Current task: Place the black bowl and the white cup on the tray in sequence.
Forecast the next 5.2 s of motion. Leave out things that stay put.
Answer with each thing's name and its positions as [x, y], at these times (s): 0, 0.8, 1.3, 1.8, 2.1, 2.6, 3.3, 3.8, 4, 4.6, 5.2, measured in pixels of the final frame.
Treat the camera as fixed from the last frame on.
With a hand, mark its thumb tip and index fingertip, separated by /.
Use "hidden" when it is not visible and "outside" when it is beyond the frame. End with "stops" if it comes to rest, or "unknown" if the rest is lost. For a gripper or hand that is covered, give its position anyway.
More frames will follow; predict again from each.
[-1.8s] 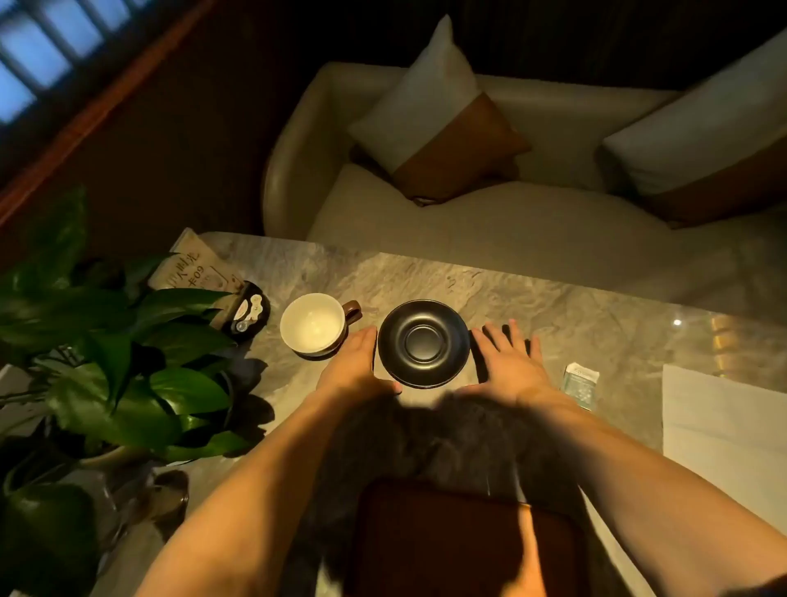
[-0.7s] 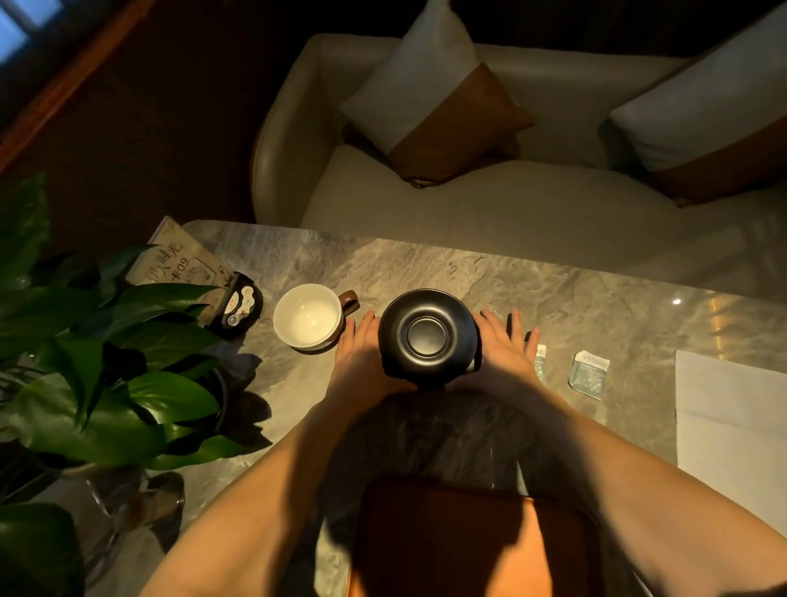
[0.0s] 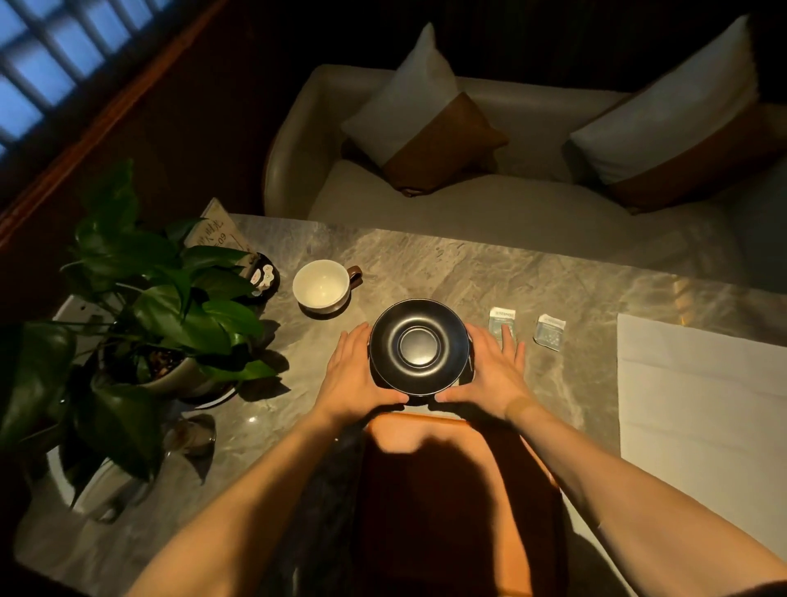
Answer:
black saucer: [418, 347] [411, 469] [408, 483] [411, 476] stops
white cup with brown handle: [322, 286] [322, 286] [322, 286] [322, 286] [322, 286] [322, 286] [322, 286] [322, 286] [322, 286] [322, 285] [339, 313]
left hand: [416, 394]/[387, 325] [397, 545]/[362, 447] [395, 552]/[355, 472] [391, 542]/[359, 452] [383, 537]/[357, 448] [361, 513]/[346, 441] [338, 365]/[308, 332] [332, 328]/[289, 301] [335, 314]/[291, 292] [333, 316]/[299, 284] [349, 346]/[313, 310]
right hand: [434, 397]/[463, 321] [419, 544]/[462, 448] [411, 555]/[458, 466] [414, 552]/[461, 461] [415, 548]/[462, 459] [432, 523]/[464, 457] [396, 343]/[401, 319] [375, 292]/[372, 266] [367, 282]/[363, 256] [358, 275]/[354, 267] [378, 304]/[373, 296]

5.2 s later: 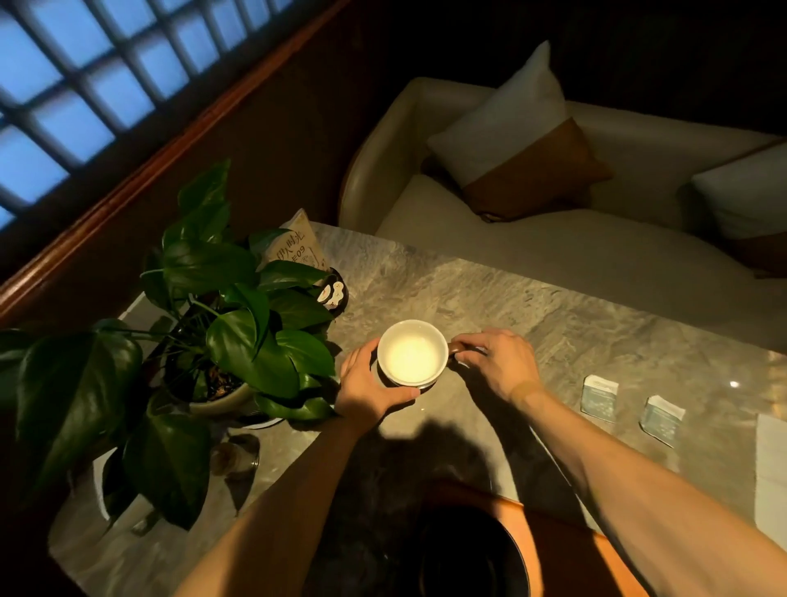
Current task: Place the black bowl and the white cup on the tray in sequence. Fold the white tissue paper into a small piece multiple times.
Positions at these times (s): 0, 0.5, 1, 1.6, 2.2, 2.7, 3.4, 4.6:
white cup with brown handle: [412, 353] [452, 426] [467, 539] [475, 592] stops
left hand: [418, 394]/[382, 343] [450, 486]/[419, 399] [453, 596]/[436, 481] outside/[461, 541] outside/[452, 536] outside/[446, 538] outside/[432, 525] outside
right hand: [457, 351]/[451, 340] [512, 442]/[509, 421] [532, 576]/[529, 543] outside outside outside outside/[554, 592] outside

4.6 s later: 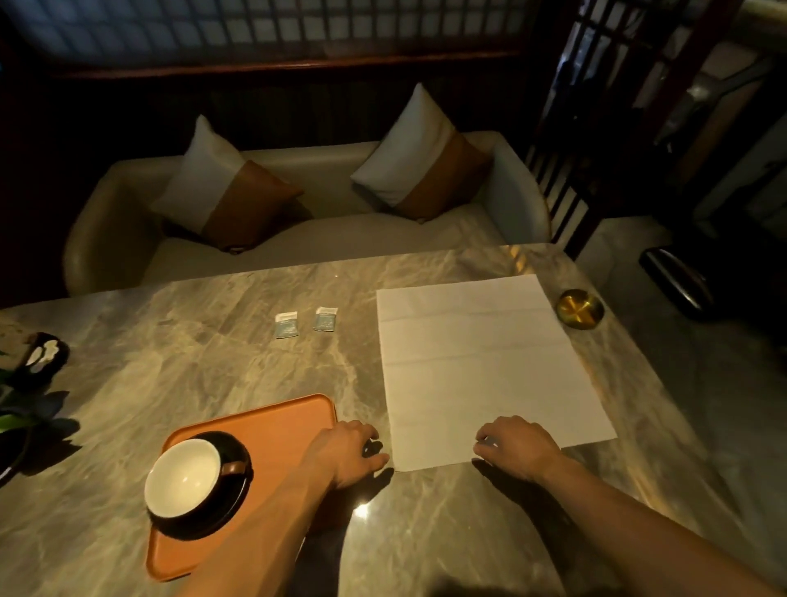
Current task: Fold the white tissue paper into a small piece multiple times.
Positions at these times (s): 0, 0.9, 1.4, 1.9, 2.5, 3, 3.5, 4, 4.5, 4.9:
white tissue paper: [482, 364] [482, 364] [482, 364] [484, 378] [492, 407] [498, 416] [492, 399] [479, 389] stops
left hand: [387, 453]/[376, 439] [421, 473]/[422, 454] [404, 504]/[419, 473] [409, 511]/[421, 481] [417, 527]/[420, 525] [400, 489]/[411, 496] [384, 393]/[392, 395] [379, 351]/[379, 351] [372, 360]/[373, 360] [371, 355]/[372, 359]
right hand: [474, 443]/[477, 437] [596, 441]/[579, 426] [609, 442]/[599, 439] [610, 445]/[610, 447] [638, 487]/[637, 490] [641, 452]/[640, 449] [604, 365]/[600, 363] [560, 325]/[561, 327] [544, 326]/[545, 331] [541, 333]/[546, 340]

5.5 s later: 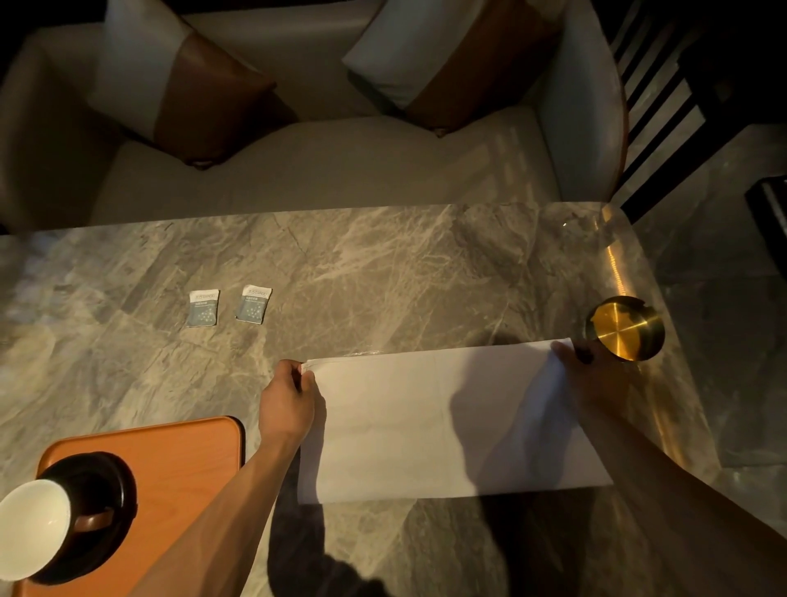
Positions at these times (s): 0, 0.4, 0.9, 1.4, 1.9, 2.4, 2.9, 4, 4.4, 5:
white tissue paper: [448, 422] [448, 422] [444, 421] [444, 415] [444, 415] [444, 415] [442, 413] [389, 426] [423, 439] [468, 420]
left hand: [304, 370]/[302, 376] [311, 369]/[302, 376] [320, 390]/[306, 387] [436, 467]/[428, 425] [346, 480]/[332, 437] [324, 448]/[305, 431] [329, 429]/[299, 426] [264, 398]/[261, 411] [349, 389]/[343, 402] [503, 394]/[495, 400]
right hand: [559, 341]/[565, 352] [556, 342]/[570, 357] [579, 371]/[592, 367] [454, 469]/[461, 427] [539, 477]/[563, 431] [565, 494]/[599, 445] [556, 493]/[600, 439] [549, 520]/[594, 434] [551, 540]/[591, 436] [556, 549]/[587, 434]

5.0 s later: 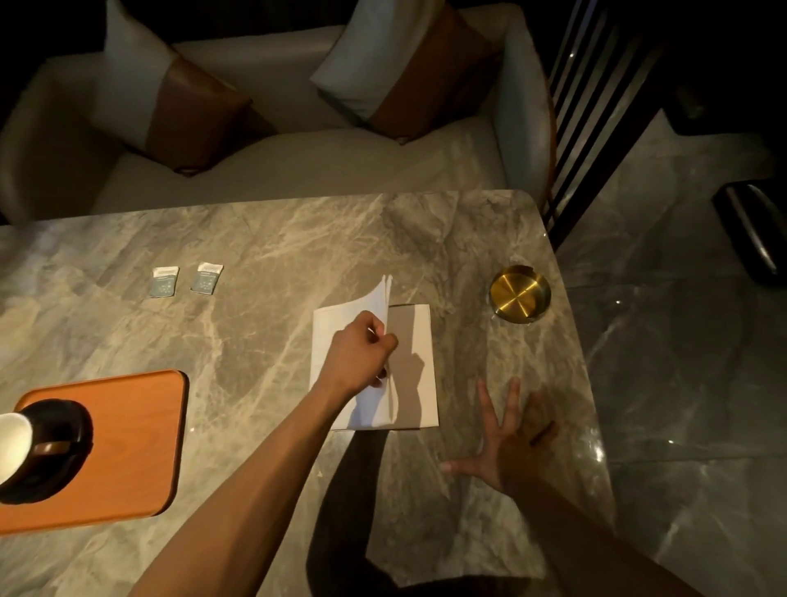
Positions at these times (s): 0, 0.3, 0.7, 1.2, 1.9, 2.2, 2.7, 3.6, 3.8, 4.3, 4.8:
left hand: [391, 336]/[383, 340] [420, 351]/[412, 350] [429, 353]/[415, 354] [443, 358]/[421, 364] [364, 376]/[363, 352] [373, 370]/[370, 341] [345, 356]/[327, 324] [342, 366]/[328, 332] [355, 395]/[343, 359] [335, 332]/[333, 306] [331, 321]/[330, 298]
right hand: [436, 470]/[480, 381] [437, 472]/[481, 381] [435, 470]/[482, 380] [435, 465]/[486, 378] [384, 374]/[386, 343] [382, 372]/[390, 344] [381, 366]/[401, 334] [380, 363]/[405, 324] [380, 387]/[402, 350] [398, 341]/[405, 292] [408, 333]/[405, 293]

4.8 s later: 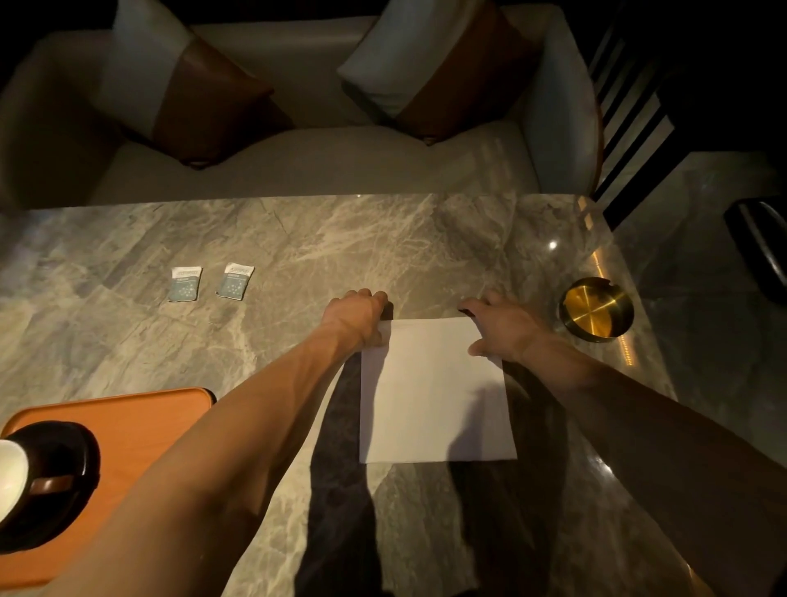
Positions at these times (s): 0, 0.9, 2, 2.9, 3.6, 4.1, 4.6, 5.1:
white tissue paper: [434, 390] [436, 392] [435, 421] [427, 422] [419, 417] [422, 419] [417, 420] [438, 424]
left hand: [382, 334]/[378, 308] [371, 332]/[375, 331] [370, 439]/[370, 430] [364, 457]/[368, 451] [356, 431]/[348, 424] [375, 404]/[344, 387] [367, 400]/[352, 403] [391, 403]/[381, 390]
right hand: [469, 350]/[463, 304] [481, 335]/[474, 331] [500, 438]/[489, 421] [500, 478]/[491, 458] [475, 462]/[475, 441] [498, 486]/[527, 401] [497, 480]/[524, 407] [498, 476]/[524, 407]

